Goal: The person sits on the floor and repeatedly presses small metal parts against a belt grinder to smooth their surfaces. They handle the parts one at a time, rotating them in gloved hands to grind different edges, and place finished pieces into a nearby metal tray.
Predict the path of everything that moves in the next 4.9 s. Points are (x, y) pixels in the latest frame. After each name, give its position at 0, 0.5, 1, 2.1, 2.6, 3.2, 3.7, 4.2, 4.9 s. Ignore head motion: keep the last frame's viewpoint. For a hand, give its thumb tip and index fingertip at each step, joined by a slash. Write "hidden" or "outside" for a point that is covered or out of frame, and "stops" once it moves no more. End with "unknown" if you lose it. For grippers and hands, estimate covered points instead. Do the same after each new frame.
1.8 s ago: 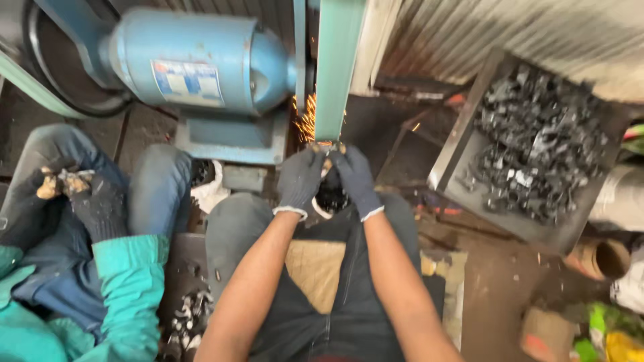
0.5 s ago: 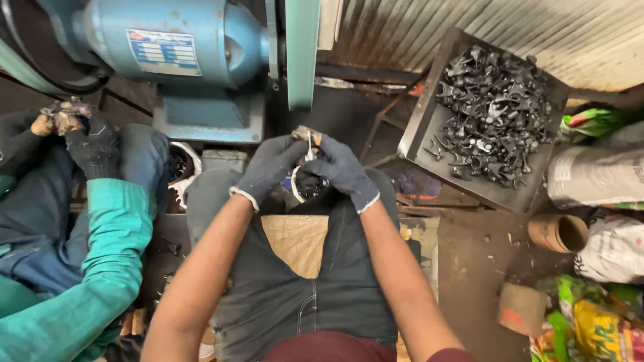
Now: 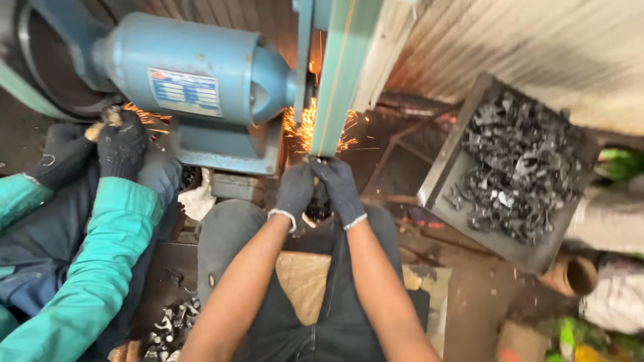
small dark metal part: (320, 160) (323, 189) (330, 212) (334, 208) (340, 195) hidden hidden hidden hidden
small dark metal part: hidden hidden hidden hidden hidden (432, 212) (333, 208) (313, 187) (317, 189)
left hand: (311, 172)/(314, 178) (315, 195)/(311, 197) (321, 211)/(320, 216) (324, 207)/(317, 211) (326, 207)/(323, 208) (363, 234)/(362, 217) (323, 226)/(315, 203) (297, 191)/(294, 195) (311, 196)/(305, 198)
right hand: (317, 177)/(311, 170) (314, 205)/(311, 188) (319, 228)/(318, 200) (337, 199)/(346, 182) (355, 194)/(361, 181) (435, 208)/(449, 196) (337, 217)/(328, 214) (314, 191)/(313, 191) (323, 197)/(319, 190)

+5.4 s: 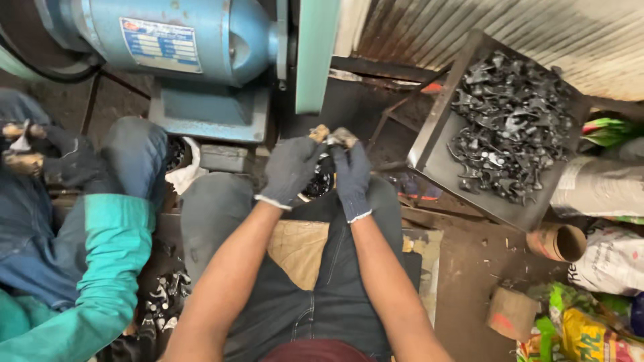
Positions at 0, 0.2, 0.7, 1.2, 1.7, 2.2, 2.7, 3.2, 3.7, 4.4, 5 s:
small dark metal part: (330, 142) (316, 140) (305, 128) (318, 124) (310, 142) (306, 123) (320, 126) (311, 154) (312, 142) stops
left hand: (326, 144)/(312, 151) (313, 141)/(301, 147) (299, 127)/(296, 139) (312, 135)/(308, 132) (301, 139)/(293, 142) (301, 129)/(296, 137) (315, 129)/(312, 137) (306, 147)/(304, 151) (303, 146)/(304, 152) (306, 143)/(300, 149) (305, 140)/(304, 151)
right hand: (334, 146)/(336, 135) (324, 147)/(323, 141) (311, 134)/(308, 132) (322, 134)/(320, 136) (318, 146)/(315, 145) (314, 130)/(312, 131) (330, 126)/(325, 125) (312, 167)/(320, 149) (310, 153)/(306, 138) (310, 149)/(310, 127) (308, 160)/(305, 136)

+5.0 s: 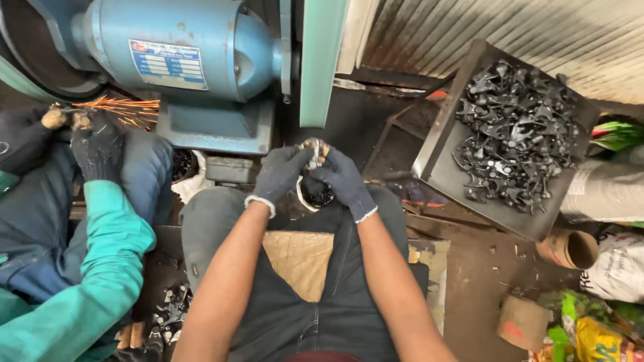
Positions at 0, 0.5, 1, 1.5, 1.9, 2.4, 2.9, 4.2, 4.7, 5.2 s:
small dark metal part: (315, 153) (315, 136) (329, 148) (324, 139) hidden hidden hidden hidden hidden hidden
small dark metal part: hidden hidden hidden hidden hidden (438, 167) hidden (309, 138) (329, 147) (337, 135)
left hand: (309, 151)/(308, 162) (306, 139)/(311, 144) (316, 154)/(312, 163) (314, 152)/(319, 150) (334, 181)/(323, 179) (349, 207)/(345, 202) (362, 210)/(368, 190) (299, 138)/(294, 139) (322, 148)/(315, 146) (329, 138)/(321, 144)
right hand: (312, 170)/(309, 147) (311, 142)/(306, 137) (331, 152)/(337, 134) (336, 134)/(337, 121) (459, 178)/(483, 173) (434, 171)/(451, 163) (359, 140)/(364, 128) (312, 138)/(310, 140) (333, 152)/(330, 145) (342, 140)/(337, 136)

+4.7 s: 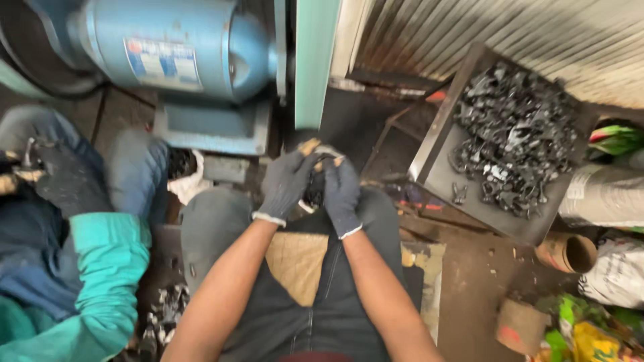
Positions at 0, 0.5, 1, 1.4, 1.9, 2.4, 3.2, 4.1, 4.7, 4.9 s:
small dark metal part: (324, 152) (332, 140) (313, 139) (314, 143) (319, 142) (319, 153) (316, 143) (315, 164) (322, 179) (309, 153)
left hand: (317, 154)/(309, 151) (324, 143)/(316, 149) (311, 143)/(308, 145) (307, 144)/(304, 155) (313, 153)/(310, 146) (302, 159)/(297, 148) (312, 147)/(305, 156) (307, 167)/(303, 162) (313, 178)/(319, 183) (303, 153)/(305, 162)
right hand: (328, 157)/(325, 150) (337, 145)/(333, 141) (317, 151)/(318, 151) (321, 147)/(318, 149) (324, 150)/(321, 149) (320, 162)/(317, 154) (324, 143)/(319, 141) (314, 177)/(324, 156) (312, 195)/(309, 164) (310, 161)/(306, 146)

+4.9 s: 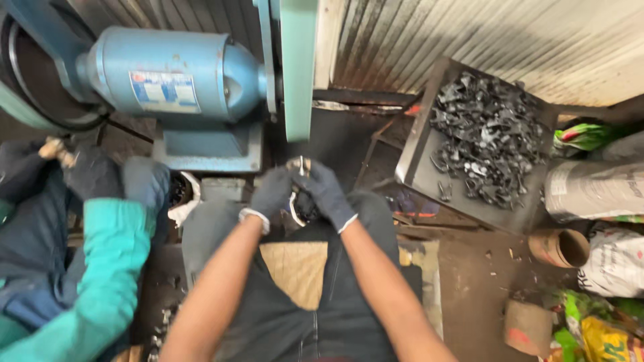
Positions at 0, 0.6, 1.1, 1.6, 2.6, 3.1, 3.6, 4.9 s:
small dark metal part: (301, 166) (311, 165) (304, 152) (301, 155) (314, 149) hidden hidden hidden
small dark metal part: (444, 191) (444, 191) (444, 191) (444, 191) (444, 191) (444, 191) (328, 186) (327, 151)
left hand: (295, 166)/(298, 175) (301, 167)/(302, 170) (295, 151)/(289, 161) (294, 160)/(300, 167) (311, 158)/(315, 161) (319, 193)/(310, 188) (336, 194)/(338, 196) (320, 158)/(315, 163)
right hand: (303, 173)/(297, 160) (305, 177)/(301, 154) (298, 168)/(295, 153) (297, 165)/(293, 154) (318, 134)/(319, 131) (430, 184)/(453, 176) (338, 188)/(343, 171) (332, 164)/(331, 157)

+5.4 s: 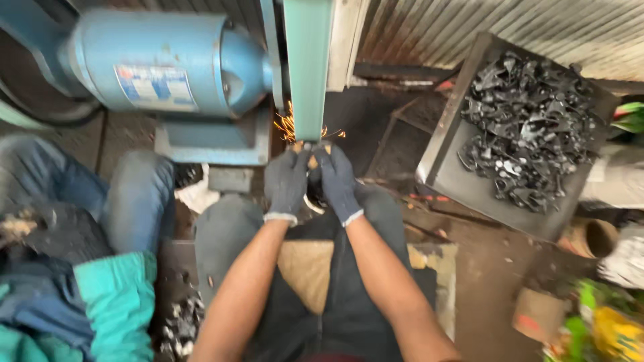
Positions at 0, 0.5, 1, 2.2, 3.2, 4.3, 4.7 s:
small dark metal part: (310, 147) (328, 181) (306, 145) (311, 165) (319, 145) (308, 151) (312, 162)
left hand: (307, 148)/(298, 155) (322, 172)/(315, 165) (303, 150)/(304, 160) (297, 157)/(296, 164) (324, 149)/(321, 153) (301, 156)/(306, 167) (310, 164)/(311, 169)
right hand: (318, 152)/(315, 149) (330, 170)/(330, 162) (318, 153)/(318, 152) (314, 165)/(315, 163) (335, 144)/(331, 146) (306, 159)/(299, 150) (315, 171)/(309, 151)

